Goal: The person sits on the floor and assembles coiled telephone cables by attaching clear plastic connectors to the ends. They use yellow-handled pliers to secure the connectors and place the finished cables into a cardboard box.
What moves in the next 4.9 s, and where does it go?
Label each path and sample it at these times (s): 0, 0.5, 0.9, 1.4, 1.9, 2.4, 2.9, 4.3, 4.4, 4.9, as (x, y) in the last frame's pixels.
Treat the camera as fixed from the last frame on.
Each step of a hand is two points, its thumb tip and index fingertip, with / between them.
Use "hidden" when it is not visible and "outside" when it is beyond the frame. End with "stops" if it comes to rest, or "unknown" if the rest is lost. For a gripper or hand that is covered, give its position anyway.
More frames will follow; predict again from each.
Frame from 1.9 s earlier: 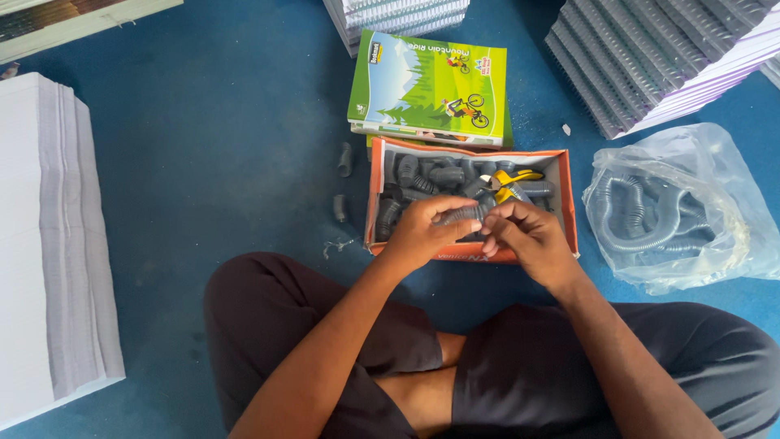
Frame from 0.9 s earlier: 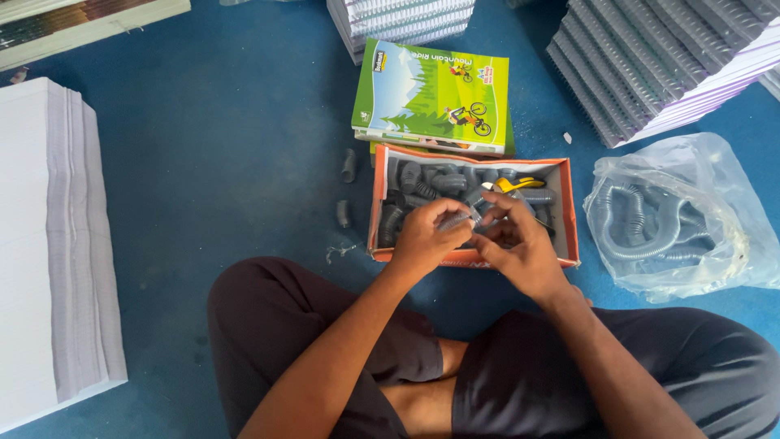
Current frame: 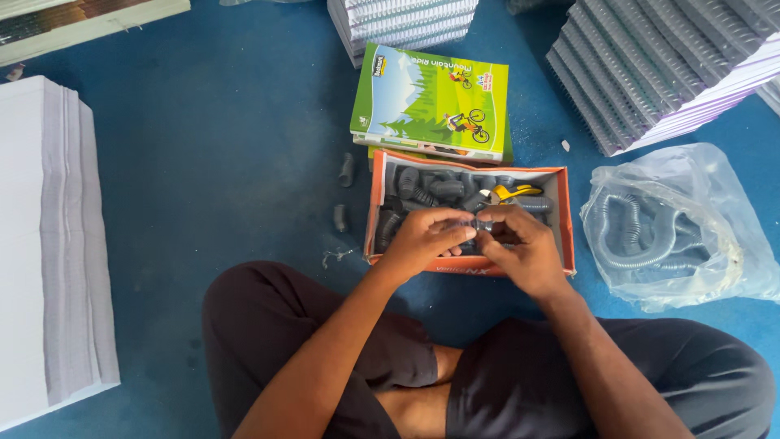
clear plastic spiral coil: (475, 226) (471, 228) (469, 232) (472, 229) (466, 232) (472, 232) (469, 240) (467, 249) stops
left hand: (470, 232)/(474, 219) (464, 233)/(471, 221) (470, 234)/(472, 221) (459, 234)/(470, 215) (464, 236)/(464, 210) (463, 240)/(465, 217) (457, 244)/(461, 222) (464, 254)/(465, 234) stops
right hand: (481, 238)/(481, 218) (478, 243)/(476, 218) (475, 250)/(470, 224) (480, 244)/(480, 222) (473, 252)/(466, 226) (478, 243)/(477, 222) (479, 252)/(479, 233) (469, 268)/(464, 237) (468, 272)/(461, 242) (475, 260)/(474, 239)

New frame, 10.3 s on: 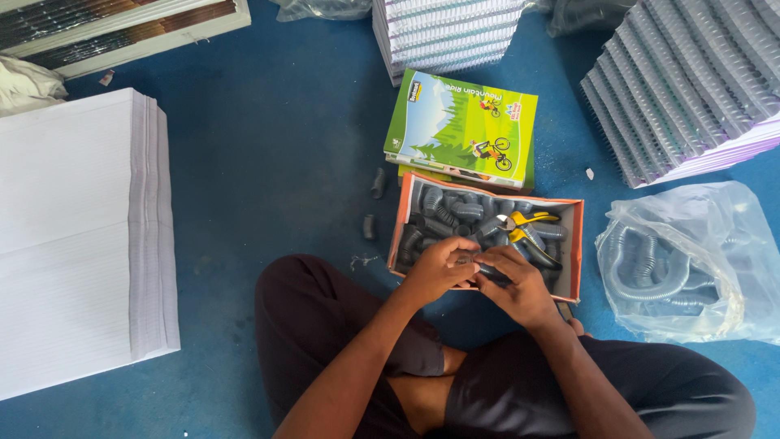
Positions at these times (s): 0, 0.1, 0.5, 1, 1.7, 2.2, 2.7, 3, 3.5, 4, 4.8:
clear plastic spiral coil: (481, 267) (482, 267) (485, 264) (481, 268) (484, 260) (484, 253) (479, 257) (479, 257) (476, 254) (474, 256) (463, 252)
right hand: (477, 282)/(476, 258) (477, 281)/(477, 257) (482, 276)/(480, 256) (477, 285)/(477, 254) (477, 282)/(482, 246) (500, 263)/(504, 237) (493, 258)/(495, 249) (500, 260)/(492, 248) (497, 255)/(492, 250) (493, 260)/(485, 249) (496, 257)/(495, 238)

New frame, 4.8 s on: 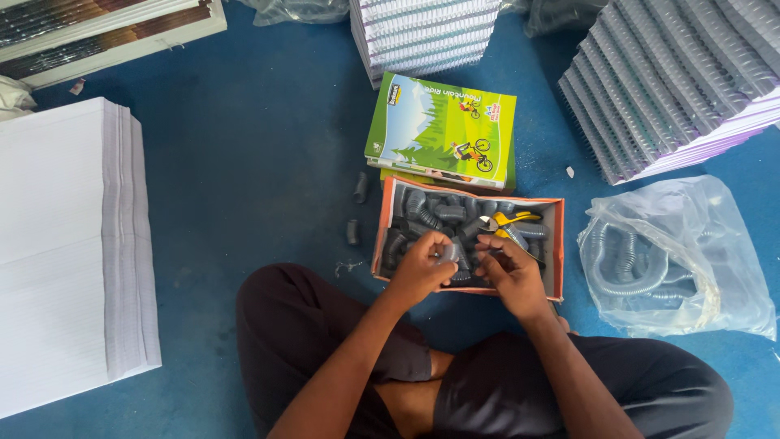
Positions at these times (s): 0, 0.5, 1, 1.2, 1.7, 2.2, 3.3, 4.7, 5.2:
clear plastic spiral coil: (448, 254) (367, 202) (345, 215) (347, 207) (351, 186) (367, 184) (429, 132) stops
left hand: (455, 267)/(451, 249) (384, 201)/(377, 192) (359, 215)/(346, 198) (367, 227)/(355, 205) (362, 191)/(348, 170) (371, 196)/(364, 173) (427, 145)/(429, 123) (447, 204)/(444, 178) (474, 247)/(462, 211)
right hand: (482, 258)/(480, 239) (477, 260)/(478, 238) (478, 265)/(478, 240) (477, 267)/(479, 242) (477, 267)/(478, 244) (477, 269)/(478, 245) (475, 268)/(475, 244) (494, 254)/(496, 233) (507, 253)/(510, 230)

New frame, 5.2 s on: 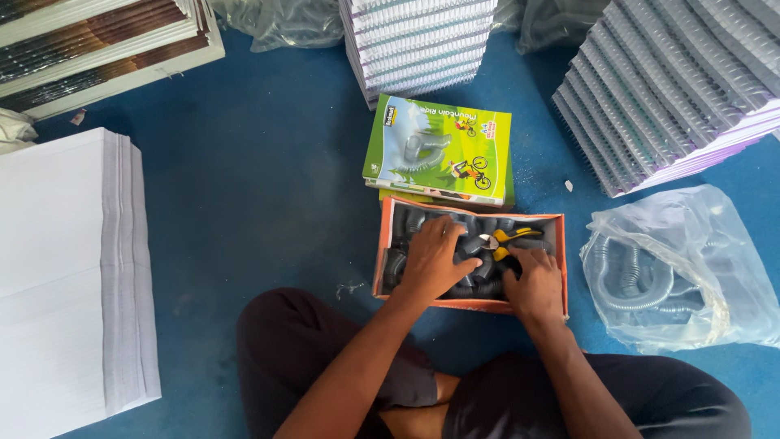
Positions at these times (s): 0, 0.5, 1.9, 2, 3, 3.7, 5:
yellow-handled pliers: (506, 245) (511, 238) (484, 159) stops
left hand: (476, 263)/(462, 228) (476, 260)/(459, 221) (463, 254)/(460, 226) (465, 254)/(461, 230) (404, 221)/(420, 232) (396, 222)/(427, 215) (380, 223)/(422, 216)
right hand: (509, 269)/(511, 245) (508, 261)/(513, 243) (469, 170)/(490, 162) (469, 164)/(492, 151) (470, 250)/(471, 215) (436, 237)/(442, 219) (421, 250)/(424, 229)

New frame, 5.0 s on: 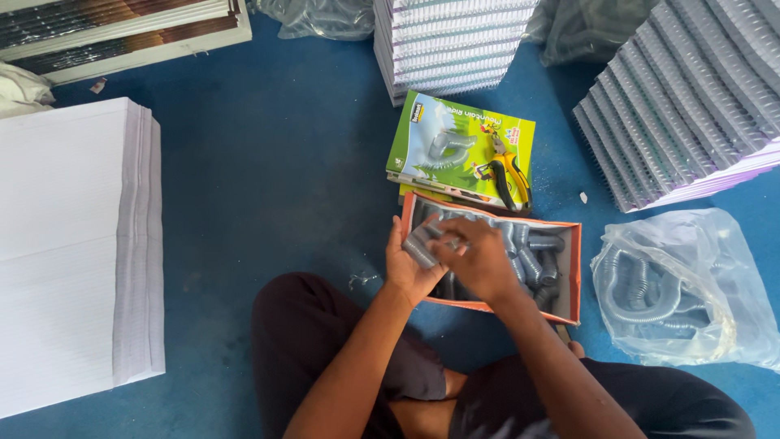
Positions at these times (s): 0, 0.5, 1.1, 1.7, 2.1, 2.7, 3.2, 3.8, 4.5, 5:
right hand: (435, 248)/(440, 227) (465, 297)/(474, 276) (421, 272)/(429, 246) (487, 244)/(494, 230) (488, 265)/(510, 247) (454, 241)/(464, 215) (484, 251)/(495, 233) (506, 292)/(506, 267) (436, 256)/(442, 230) (511, 248)/(522, 234)

